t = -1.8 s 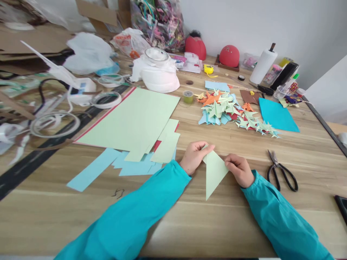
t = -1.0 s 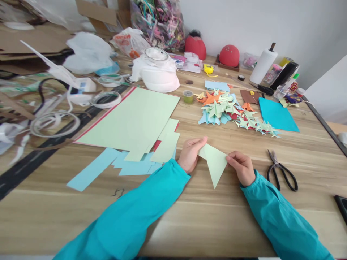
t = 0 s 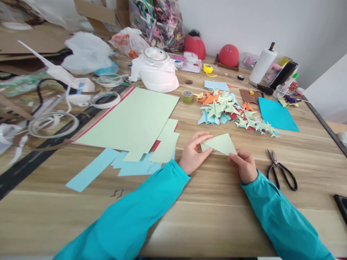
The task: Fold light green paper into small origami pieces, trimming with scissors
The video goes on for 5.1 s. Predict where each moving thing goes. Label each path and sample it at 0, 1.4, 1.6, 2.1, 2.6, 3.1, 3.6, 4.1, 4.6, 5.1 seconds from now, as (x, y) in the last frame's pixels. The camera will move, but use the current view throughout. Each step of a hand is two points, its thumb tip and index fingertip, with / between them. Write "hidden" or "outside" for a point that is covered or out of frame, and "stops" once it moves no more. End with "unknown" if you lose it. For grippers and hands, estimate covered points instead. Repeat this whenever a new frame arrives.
folded light green paper: (221, 144) (220, 150) (220, 146) (221, 149) (221, 146) (222, 149) (230, 154) (237, 149) (224, 138) (229, 145)
left hand: (213, 148)/(214, 137) (216, 156)/(217, 160) (212, 152)/(213, 156) (219, 155)/(219, 155) (208, 145)/(209, 146) (217, 154)/(222, 145) (232, 165)/(237, 163) (239, 170)/(244, 165) (216, 137)/(222, 134) (226, 142)/(225, 146)
right hand: (229, 154)/(229, 162) (227, 158)/(222, 158) (236, 151)/(232, 153) (225, 155)/(220, 155) (237, 147)/(233, 147) (236, 151)/(232, 150) (236, 152)/(228, 148) (240, 149)/(233, 143) (232, 153)/(229, 144) (240, 147)/(236, 147)

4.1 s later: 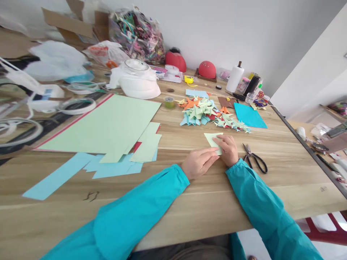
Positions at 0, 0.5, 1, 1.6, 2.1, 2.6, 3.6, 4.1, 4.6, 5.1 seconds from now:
folded light green paper: (214, 142) (203, 134) (208, 140) (201, 148) (203, 139) (204, 132) (198, 135) (192, 129) (195, 131) (200, 135)
black-handled scissors: (253, 157) (253, 157) (253, 157) (253, 157) (253, 157) (253, 157) (250, 157) (223, 143) (217, 157) (219, 154)
left hand: (215, 158)/(220, 154) (196, 134)/(202, 132) (204, 137)/(205, 141) (204, 136)/(201, 144) (193, 124)/(200, 133) (206, 137)/(199, 133) (208, 138)/(207, 138) (198, 131)/(197, 129) (200, 133)/(200, 131) (208, 137)/(208, 139)
right hand: (218, 143)/(212, 139) (211, 147)/(207, 139) (217, 141)/(214, 142) (211, 145)/(212, 149) (217, 140)/(214, 141) (215, 141)/(214, 136) (249, 162)/(252, 156) (228, 146)/(219, 139) (224, 145)/(206, 154) (225, 145)/(207, 150)

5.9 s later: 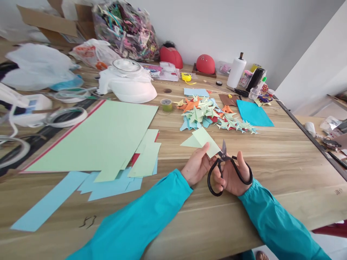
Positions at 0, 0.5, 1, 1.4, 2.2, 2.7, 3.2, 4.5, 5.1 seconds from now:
right hand: (238, 150)/(215, 154) (229, 157)/(213, 154) (235, 151)/(212, 153) (236, 150)/(210, 158) (236, 150)/(211, 158) (237, 150)/(211, 161) (237, 150)/(211, 159) (236, 150)/(211, 155) (236, 150)/(213, 151)

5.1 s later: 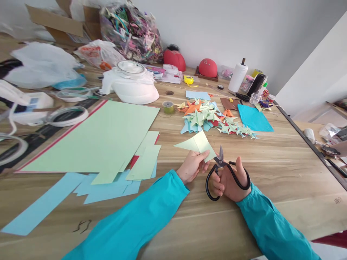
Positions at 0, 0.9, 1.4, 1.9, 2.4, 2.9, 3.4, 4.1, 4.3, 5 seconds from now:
left hand: (212, 151)/(216, 156) (213, 152)/(216, 158) (211, 150)/(210, 158) (214, 152)/(217, 156) (213, 153)/(216, 158) (214, 154)/(219, 158) (211, 151)/(214, 157) (212, 152)/(217, 156) (211, 151)/(213, 157) (207, 147)/(209, 144)
right hand: (237, 156)/(214, 156) (237, 158)/(215, 158) (238, 158)/(214, 157) (238, 156)/(212, 165) (239, 158)/(212, 157) (237, 158)/(212, 159) (237, 158)/(214, 167) (238, 157)/(212, 155) (240, 156)/(214, 155) (242, 158)/(215, 156)

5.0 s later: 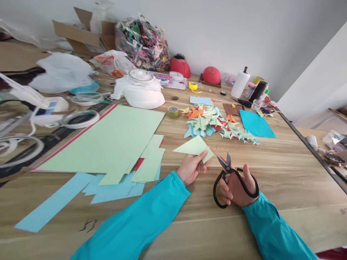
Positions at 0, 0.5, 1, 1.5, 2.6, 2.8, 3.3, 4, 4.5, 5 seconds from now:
folded light green paper: (197, 147) (204, 153) (207, 155) (206, 154) (208, 157) (207, 157) (208, 157) (208, 157) (205, 152) (205, 152)
black-handled scissors: (232, 178) (231, 179) (231, 179) (230, 178) (231, 179) (231, 179) (231, 180) (232, 178) (236, 177) (239, 179)
left hand: (210, 151)/(211, 148) (217, 162)/(219, 164) (215, 156)/(218, 163) (214, 156)/(218, 161) (216, 158)/(220, 164) (213, 155)/(219, 161) (213, 157)/(216, 160) (212, 156)/(211, 163) (209, 151)/(208, 160) (209, 149)/(206, 164)

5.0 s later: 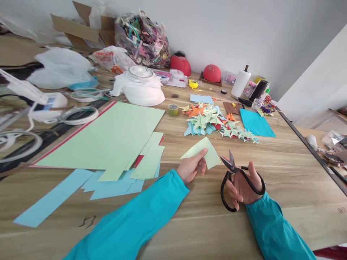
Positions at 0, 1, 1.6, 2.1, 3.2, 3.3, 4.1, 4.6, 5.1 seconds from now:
folded light green paper: (205, 150) (210, 158) (212, 161) (212, 160) (209, 157) (210, 158) (212, 162) (210, 175) (211, 176)
black-handled scissors: (239, 178) (238, 180) (235, 178) (233, 176) (231, 175) (231, 175) (231, 176) (232, 182) (232, 182)
left hand: (208, 148)/(205, 163) (214, 156)/(215, 165) (213, 155)/(221, 159) (215, 156)/(221, 157) (212, 154)/(214, 157) (214, 156)/(217, 157) (216, 158)/(221, 157) (206, 159)/(209, 165) (214, 168)/(214, 173)
right hand: (247, 160)/(221, 159) (244, 160)/(218, 164) (241, 160)/(219, 159) (240, 159)/(217, 158) (241, 158)/(218, 155) (241, 159)/(217, 156) (240, 159)/(216, 158) (237, 161)/(213, 165) (236, 161)/(214, 165)

